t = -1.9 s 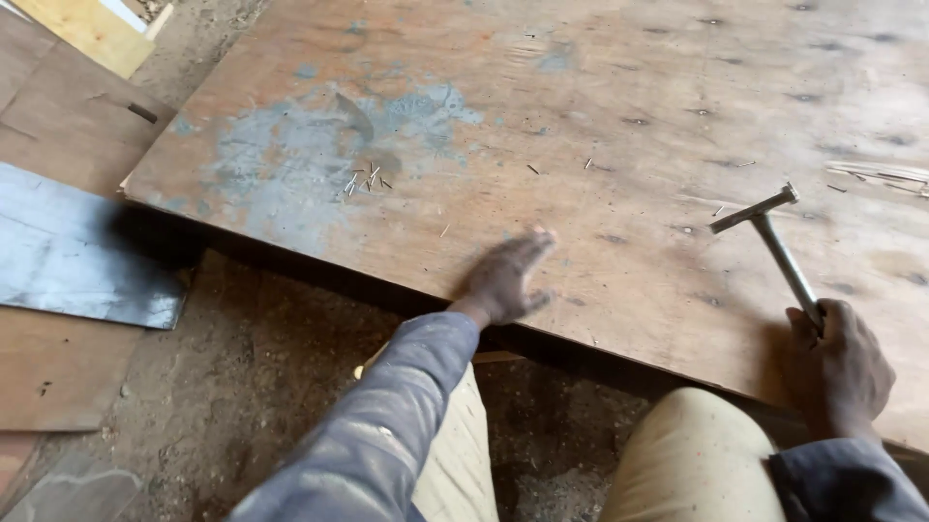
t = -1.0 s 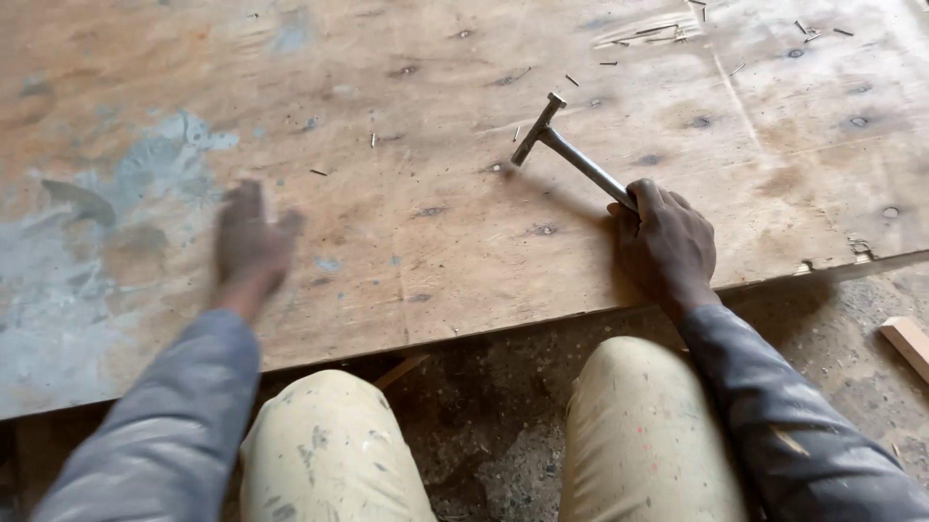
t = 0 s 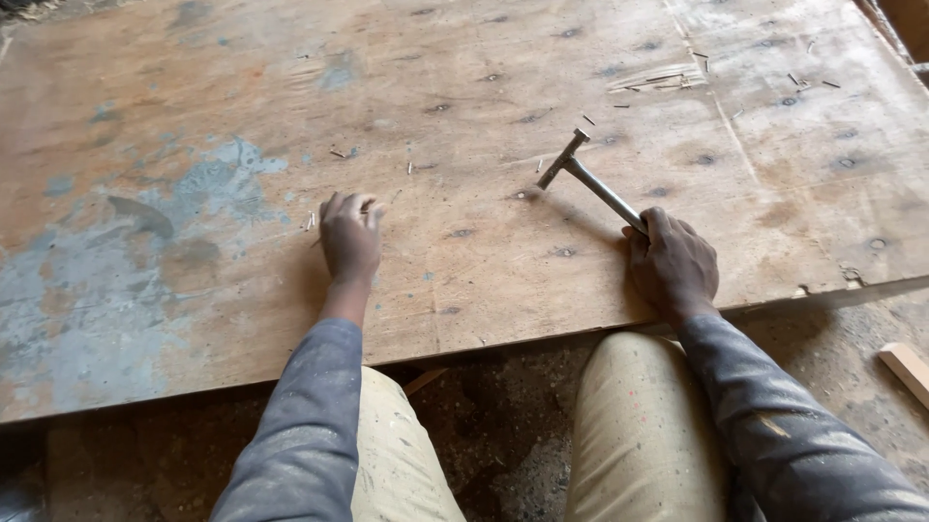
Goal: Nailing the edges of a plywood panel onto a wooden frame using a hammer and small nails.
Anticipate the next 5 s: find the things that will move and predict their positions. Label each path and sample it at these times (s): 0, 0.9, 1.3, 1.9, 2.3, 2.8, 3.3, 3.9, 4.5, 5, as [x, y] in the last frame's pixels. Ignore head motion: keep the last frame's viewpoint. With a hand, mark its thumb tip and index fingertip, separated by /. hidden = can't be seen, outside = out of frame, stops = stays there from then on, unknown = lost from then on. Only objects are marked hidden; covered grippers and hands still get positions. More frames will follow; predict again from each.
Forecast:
metal T-shaped hammer: [592, 183] [603, 182] [605, 186] [618, 190] [677, 352] [626, 368] [617, 351] [622, 338] [615, 348] [680, 308]
small steel nail: hidden [382, 193] hidden hidden hidden [564, 317] [562, 319] [553, 321] [552, 330] [552, 330]
left hand: [383, 208]/[373, 203] [397, 195]/[389, 194] [437, 206]/[440, 207] [576, 313]/[572, 314] [573, 323]/[573, 317] [564, 326]/[556, 312] [556, 326]/[542, 315] [544, 329]/[531, 318] [522, 345]/[491, 287] [518, 344]/[485, 287]
right hand: [635, 234]/[641, 226] [636, 228]/[648, 223] [639, 231]/[654, 224] [646, 251]/[654, 248] [704, 455]/[680, 446] [655, 472]/[647, 443] [674, 432]/[652, 368] [673, 431]/[659, 365] [674, 428]/[654, 373] [701, 410]/[684, 346]

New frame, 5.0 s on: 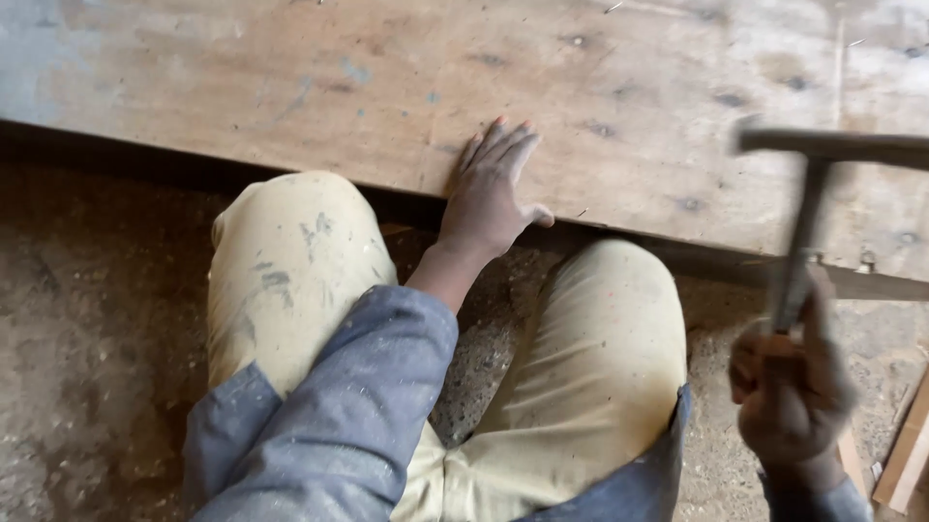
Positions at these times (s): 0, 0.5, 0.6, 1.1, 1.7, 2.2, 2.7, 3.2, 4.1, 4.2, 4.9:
metal T-shaped hammer: [806, 218] [852, 213] [643, 239] [651, 220] [833, 227] [685, 243] [706, 298] [719, 301] [863, 344] [887, 350] [832, 390]
left hand: [546, 216]/[535, 132] [546, 209]/[535, 124] [543, 209]/[532, 124] [520, 210]/[527, 121] [523, 211]/[538, 124] [522, 215]/[534, 135] outside outside [696, 219]/[704, 215] [719, 218]/[729, 217] [795, 227]/[816, 209]
right hand: [765, 339]/[784, 264] [763, 361]/[763, 309] [710, 330]/[700, 279] [705, 325]/[695, 285] [745, 340]/[755, 278] [694, 354]/[715, 290] [683, 399]/[704, 366] [700, 401]/[716, 363] [794, 426]/[785, 382] [810, 430]/[797, 386] [790, 452]/[776, 425]

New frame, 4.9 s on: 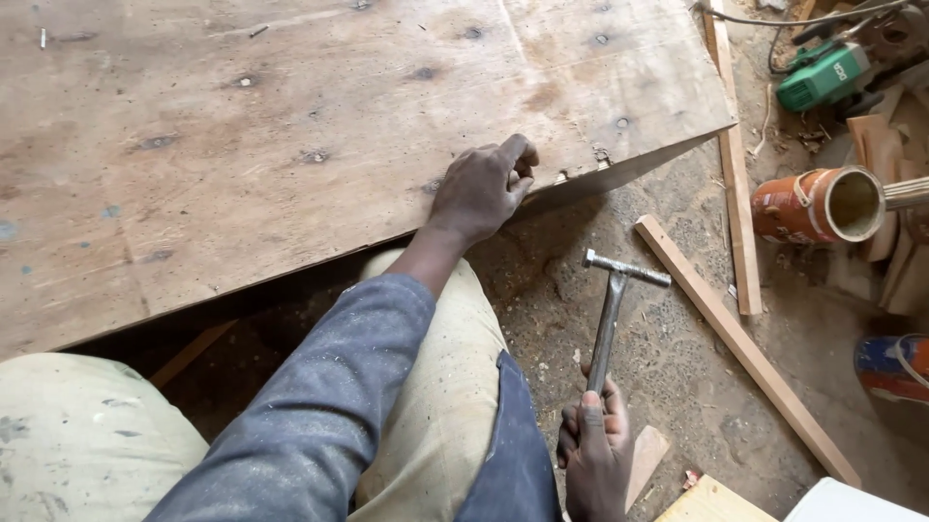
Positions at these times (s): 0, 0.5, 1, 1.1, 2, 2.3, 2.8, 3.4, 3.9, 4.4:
metal T-shaped hammer: [607, 319] [561, 280] [576, 234] [571, 225] [569, 219] [598, 204] [581, 222] [715, 219] [688, 221] [563, 225]
left hand: [526, 182]/[532, 161] [521, 178]/[523, 160] [513, 175]/[517, 152] [516, 176]/[516, 153] [508, 175]/[507, 150] [509, 186]/[502, 156] [511, 189]/[502, 164] [504, 189]/[495, 165] [502, 188]/[492, 165] [496, 187]/[488, 167]
right hand: [592, 395]/[581, 369] [560, 364]/[556, 332] [574, 321]/[578, 289] [569, 312]/[580, 276] [575, 311]/[592, 263] [592, 306]/[610, 255] [586, 307]/[602, 256] [640, 311]/[679, 259] [618, 299]/[649, 246] [575, 299]/[586, 251]

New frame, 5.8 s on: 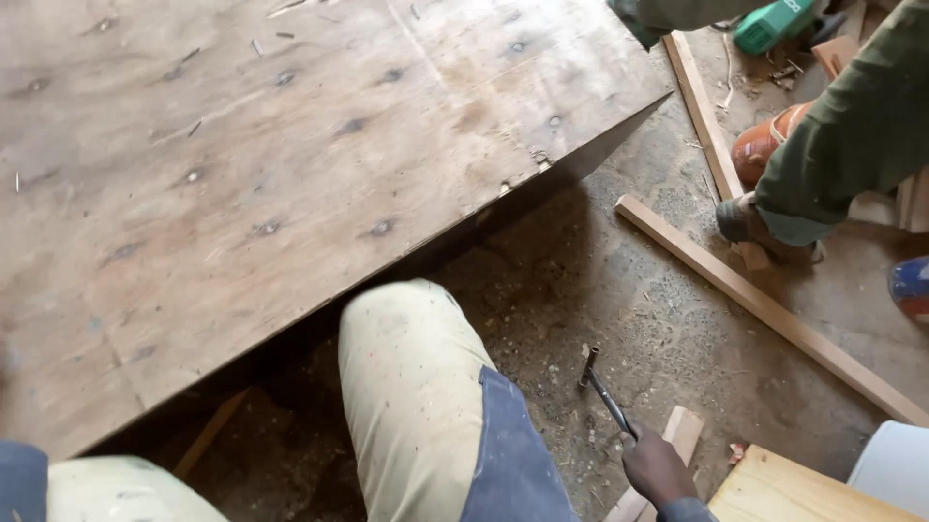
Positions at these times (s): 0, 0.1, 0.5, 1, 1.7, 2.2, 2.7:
metal T-shaped hammer: [605, 397] [610, 395] [619, 398] [615, 393] [395, 87] [268, 108] [113, 174]
right hand: [627, 438]/[626, 424] [634, 438]/[628, 427] [650, 433]/[637, 420] [648, 439]/[631, 421] [385, 193]/[396, 218] [288, 168]/[294, 161] [121, 247]/[158, 259]

